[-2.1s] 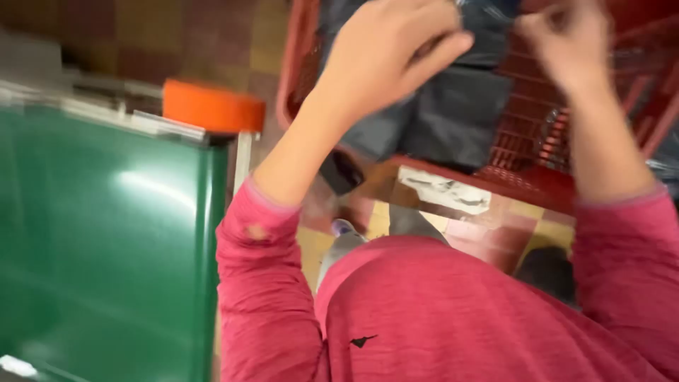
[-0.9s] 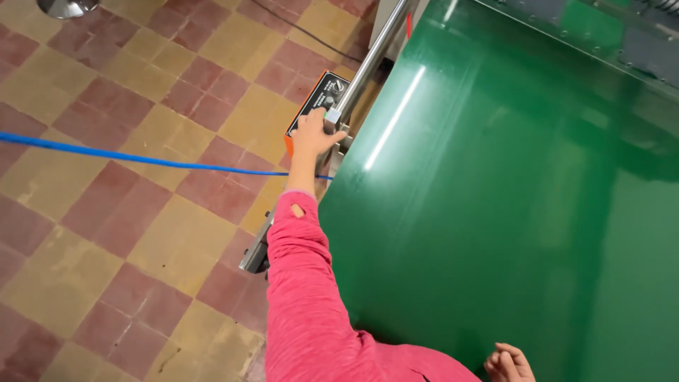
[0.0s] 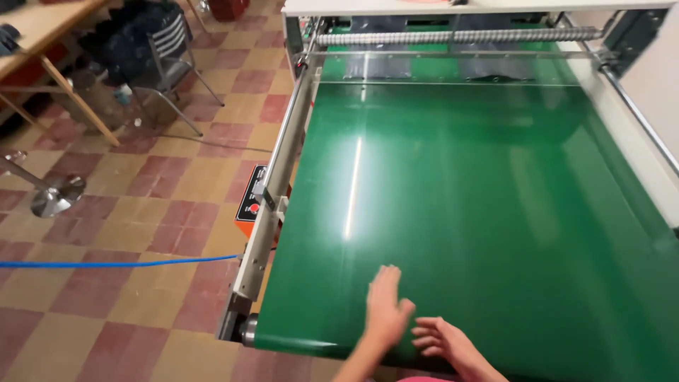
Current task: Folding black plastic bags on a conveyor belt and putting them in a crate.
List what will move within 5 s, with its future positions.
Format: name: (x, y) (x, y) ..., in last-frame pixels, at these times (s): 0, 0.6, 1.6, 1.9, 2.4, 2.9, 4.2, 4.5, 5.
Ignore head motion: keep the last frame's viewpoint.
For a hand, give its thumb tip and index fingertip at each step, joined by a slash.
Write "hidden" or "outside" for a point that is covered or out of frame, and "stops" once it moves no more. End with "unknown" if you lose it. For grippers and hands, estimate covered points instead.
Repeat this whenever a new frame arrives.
left hand: (406, 300)/(394, 269) (521, 344)/(512, 311) (490, 335)/(533, 342) (505, 349)/(528, 346) (525, 364)/outside (571, 378)/(547, 373) (542, 283)/(535, 286) (548, 274)/(546, 281) (526, 232)/(526, 244)
right hand: (440, 320)/(421, 323) (497, 291)/(479, 283) (519, 342)/(511, 349) (535, 339)/(520, 347) (532, 343)/(489, 357) (467, 365)/(446, 357) outside outside outside

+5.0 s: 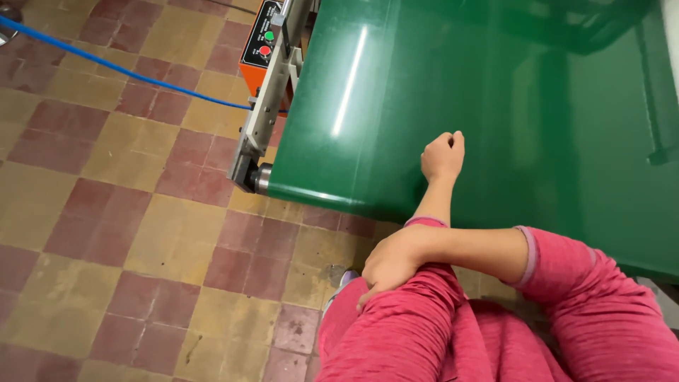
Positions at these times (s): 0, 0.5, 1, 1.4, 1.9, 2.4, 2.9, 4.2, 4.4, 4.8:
black plastic bag: hidden hidden hidden hidden hidden hidden hidden (587, 138) (512, 142) (494, 142)
left hand: (457, 132)/(455, 146) (480, 185)/(475, 188) (485, 185)/(476, 189) (475, 105)/(482, 126) (399, 200)/(404, 218) (480, 256)/(471, 246) (519, 267)/(516, 238) (491, 161)/(489, 159) (437, 87)/(433, 91) (427, 96)/(424, 87)
right hand: (359, 310)/(393, 297) (365, 296)/(384, 290) (362, 306)/(386, 293) (357, 312)/(384, 297) (501, 255)/(494, 249) (523, 255)/(518, 247) (558, 236)/(536, 229) (597, 209)/(602, 205) (544, 119)/(543, 114) (521, 133)/(531, 126)

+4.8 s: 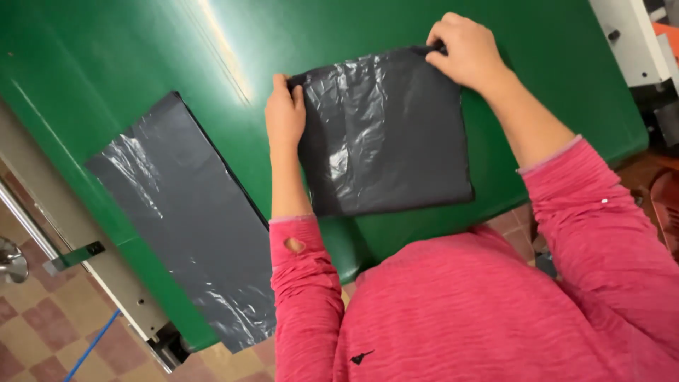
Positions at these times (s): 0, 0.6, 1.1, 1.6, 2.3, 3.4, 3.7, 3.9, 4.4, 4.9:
black plastic bag: (384, 133) (387, 131) (406, 106) (416, 144) (410, 150) (364, 177) stops
black plastic bag: (193, 221) (193, 221) (193, 221) (193, 221) (193, 221) (194, 215) (211, 191) (224, 179) (226, 181) (218, 184)
left hand: (298, 83)/(288, 75) (272, 118)/(326, 98) (356, 154)/(331, 133) (411, 130)/(399, 147) (379, 136)/(367, 135) (169, 313)/(172, 315) (138, 216)/(139, 203) (159, 175)/(143, 162) (187, 180)/(168, 169) (114, 211)/(154, 181)
right hand: (427, 61)/(435, 44) (434, 96)/(435, 92) (466, 118)/(462, 112) (419, 182)/(410, 170) (418, 148)/(425, 135) (295, 267)/(286, 263) (257, 160)/(257, 151) (239, 124)/(239, 118) (247, 125)/(245, 114) (260, 195)/(253, 194)

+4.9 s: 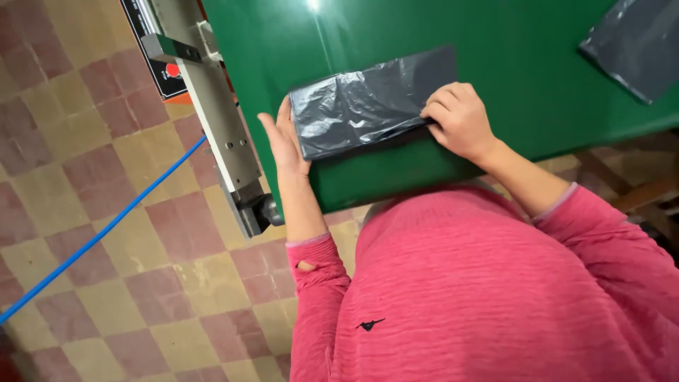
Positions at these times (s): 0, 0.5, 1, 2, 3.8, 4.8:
black plastic bag: (639, 45) (639, 45) (625, 19) outside hidden hidden
black plastic bag: (371, 104) (382, 96) (411, 100) outside hidden hidden
black plastic bag: hidden hidden hidden hidden outside (472, 77)
left hand: (260, 115)/(294, 93) (339, 149)/(336, 143) (351, 86)/(365, 98) outside (618, 116)/(607, 99) (404, 209)/(401, 198)
right hand: (431, 121)/(428, 116) (432, 120)/(425, 110) (421, 134)/(416, 133) outside outside (533, 176)/(526, 168)

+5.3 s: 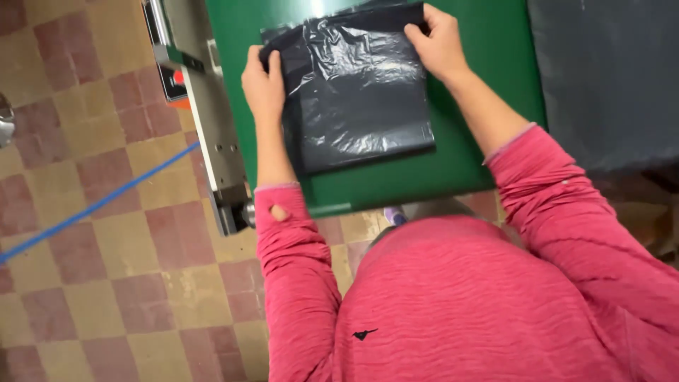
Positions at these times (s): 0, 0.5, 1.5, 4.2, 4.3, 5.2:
black plastic bag: (352, 90) (356, 107) (372, 75) (409, 95) stops
black plastic bag: (607, 85) (607, 85) (607, 85) outside outside outside
left hand: (275, 54)/(269, 53) (284, 69)/(264, 64) (328, 137)/(321, 120) outside outside (574, 47)/(558, 52)
right hand: (407, 32)/(405, 25) (387, 37)/(393, 20) (428, 103)/(421, 94) unknown

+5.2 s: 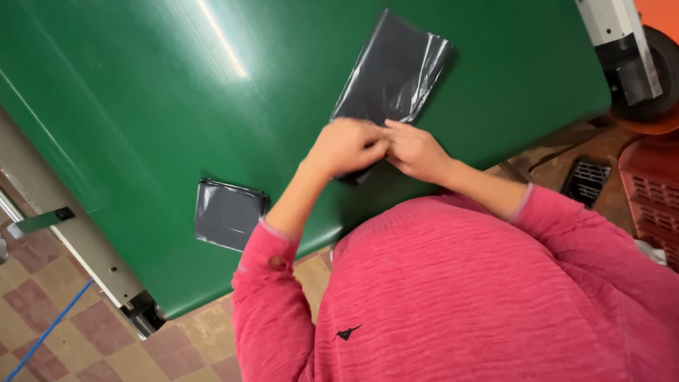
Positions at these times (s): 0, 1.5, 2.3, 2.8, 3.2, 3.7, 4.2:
black plastic bag: (229, 215) (265, 206) (385, 254) outside outside hidden hidden
black plastic bag: (387, 90) (272, 190) (381, 246) outside outside hidden hidden
left hand: (379, 142)/(372, 144) (240, 187)/(222, 184) (390, 255)/(391, 248) (435, 260)/(429, 243) (401, 270)/(393, 257) (396, 285)/(389, 275) (381, 307)/(374, 296)
right hand: (388, 152)/(375, 140) (285, 207)/(288, 189) (414, 254)/(421, 235) outside unknown

